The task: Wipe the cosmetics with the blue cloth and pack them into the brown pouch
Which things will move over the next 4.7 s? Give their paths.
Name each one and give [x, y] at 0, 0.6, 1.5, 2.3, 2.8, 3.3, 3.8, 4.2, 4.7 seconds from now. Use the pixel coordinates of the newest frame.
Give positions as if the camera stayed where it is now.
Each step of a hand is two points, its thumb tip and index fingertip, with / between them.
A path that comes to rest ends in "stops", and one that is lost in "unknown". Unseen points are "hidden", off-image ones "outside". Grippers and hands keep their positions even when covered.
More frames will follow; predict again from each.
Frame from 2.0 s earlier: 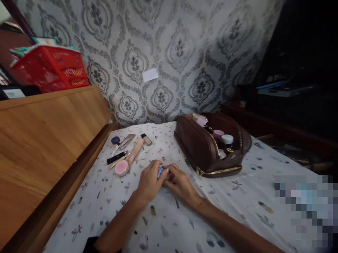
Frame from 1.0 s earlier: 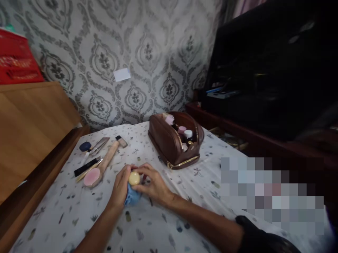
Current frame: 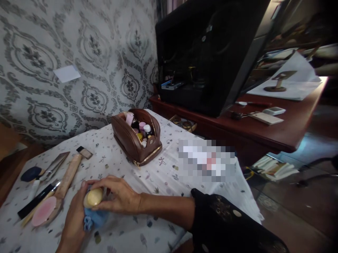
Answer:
blue cloth: [94, 219] [90, 195] [96, 191] [96, 190] [98, 189] [93, 195] [102, 188] [128, 143] [132, 144]
small jar with pale yellow lid: [94, 198] [102, 186] [104, 188] [105, 186] [107, 187] [109, 185] [113, 183] [145, 135] [140, 119]
left hand: [88, 182]/[95, 184] [87, 188]/[93, 178] [105, 187]/[98, 190] [103, 187]/[98, 191] [100, 188]/[100, 186] [98, 190]/[100, 185] [109, 182]/[113, 179] [131, 140]/[135, 134] [130, 144]/[137, 132]
right hand: [88, 215]/[88, 190] [99, 194]/[96, 184] [102, 194]/[99, 191] [103, 192]/[98, 189] [104, 195]/[98, 189] [96, 204]/[95, 180] [108, 200]/[102, 170] [146, 141]/[137, 129] [140, 123]/[139, 119]

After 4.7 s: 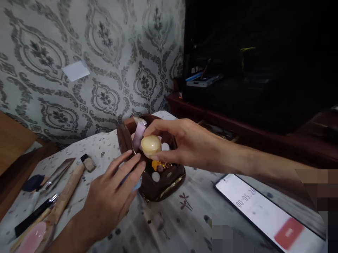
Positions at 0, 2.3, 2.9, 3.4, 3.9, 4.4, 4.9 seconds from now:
blue cloth: [136, 184] [136, 186] [108, 241] [91, 240] [86, 169] [93, 165] [82, 231]
small jar with pale yellow lid: [151, 145] [151, 158] hidden hidden hidden hidden hidden
foundation bottle with black cap: [88, 162] [88, 162] [88, 162] [88, 162] [90, 159] [93, 155] [100, 208]
left hand: [133, 182]/[146, 163] [128, 185]/[146, 163] [102, 208]/[112, 188] [88, 199]/[99, 201] [83, 154]/[79, 154] [93, 155]/[88, 151] [88, 209]/[93, 189]
right hand: [151, 155]/[150, 146] [144, 141]/[146, 143] [125, 177]/[107, 165] [87, 233]/[90, 248] [104, 211]/[109, 198] [106, 211]/[110, 199] [87, 239]/[99, 201]

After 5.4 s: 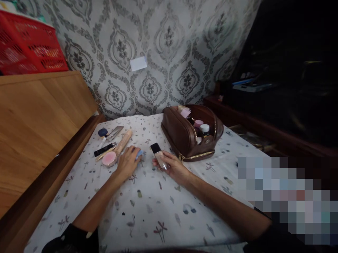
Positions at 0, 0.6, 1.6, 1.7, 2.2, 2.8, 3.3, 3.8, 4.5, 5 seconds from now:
blue cloth: [139, 154] [149, 157] [144, 167] [143, 168] [145, 167] [145, 174] [145, 175] [146, 175] [144, 164] [154, 158]
foundation bottle with black cap: [160, 157] [158, 172] [155, 171] [154, 170] [156, 175] [158, 172] [159, 173] [160, 174] [160, 170] [166, 162]
left hand: [140, 156]/[141, 153] [157, 159]/[157, 152] [148, 158]/[151, 156] [142, 152]/[148, 154] [152, 160]/[150, 162] [148, 157]/[153, 157] [149, 157]/[152, 161] [149, 158]/[153, 162] [140, 155]/[141, 145] [153, 164]/[155, 149]
right hand: [159, 156]/[158, 155] [154, 171]/[153, 169] [152, 176]/[149, 166] [152, 173]/[150, 166] [155, 167]/[153, 176] [157, 165]/[154, 173] [157, 165]/[155, 177] [157, 165]/[156, 179] [159, 161]/[154, 167] [165, 156]/[161, 159]

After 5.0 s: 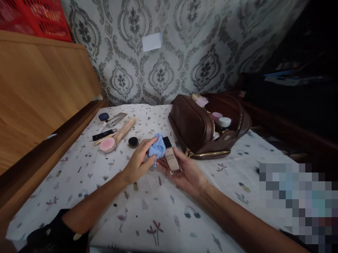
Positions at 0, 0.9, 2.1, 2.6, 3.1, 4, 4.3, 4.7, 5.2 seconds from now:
blue cloth: [157, 148] [159, 154] [172, 185] [152, 156] [151, 155] [156, 159] [169, 180] [163, 170] [162, 176]
foundation bottle with black cap: [171, 155] [166, 161] hidden [169, 159] [171, 155] [167, 157] [170, 151] [171, 154] [173, 150]
left hand: [155, 154]/[160, 137] [156, 159]/[165, 154] [167, 179]/[179, 179] [148, 153]/[152, 146] [151, 159]/[152, 143] [154, 157]/[156, 148] [167, 180]/[178, 173] [161, 171]/[168, 163] [171, 176]/[172, 161]

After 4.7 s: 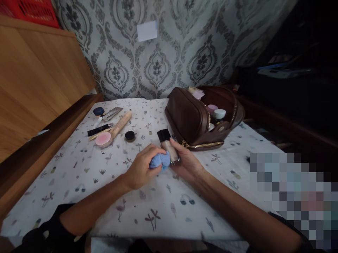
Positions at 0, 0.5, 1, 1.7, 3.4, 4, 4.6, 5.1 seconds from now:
blue cloth: [160, 161] [160, 167] [160, 166] [201, 135] [198, 124] [199, 125] [197, 126] [200, 123]
foundation bottle with black cap: [168, 146] [170, 142] [173, 141] [322, 86] [207, 94] [209, 96] stops
left hand: [159, 162]/[165, 154] [168, 167]/[169, 153] [168, 161]/[167, 158] [208, 135]/[215, 118] [196, 130]/[214, 112] [197, 130]/[214, 112] [195, 130]/[212, 113] [195, 129]/[216, 111]
right hand: [168, 137]/[166, 143] [173, 136]/[169, 138] [167, 140]/[167, 141] [278, 105]/[284, 81] [201, 108]/[194, 98] [201, 110]/[190, 108] [204, 108]/[194, 104] [203, 107]/[197, 107]

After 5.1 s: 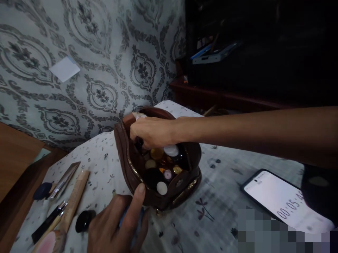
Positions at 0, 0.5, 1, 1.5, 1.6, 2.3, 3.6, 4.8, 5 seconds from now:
blue cloth: [131, 216] [128, 212] outside hidden hidden hidden outside outside outside
bunch of black makeup pens: [49, 222] [49, 222] [49, 222] [49, 222] [49, 222] [49, 217] outside outside outside
left hand: [140, 206]/[142, 186] [142, 205]/[143, 183] [128, 246]/[123, 210] [38, 230]/[46, 218] [40, 227]/[38, 221] [43, 228]/[42, 220] outside/[51, 249] outside/[63, 241] outside/[63, 249]

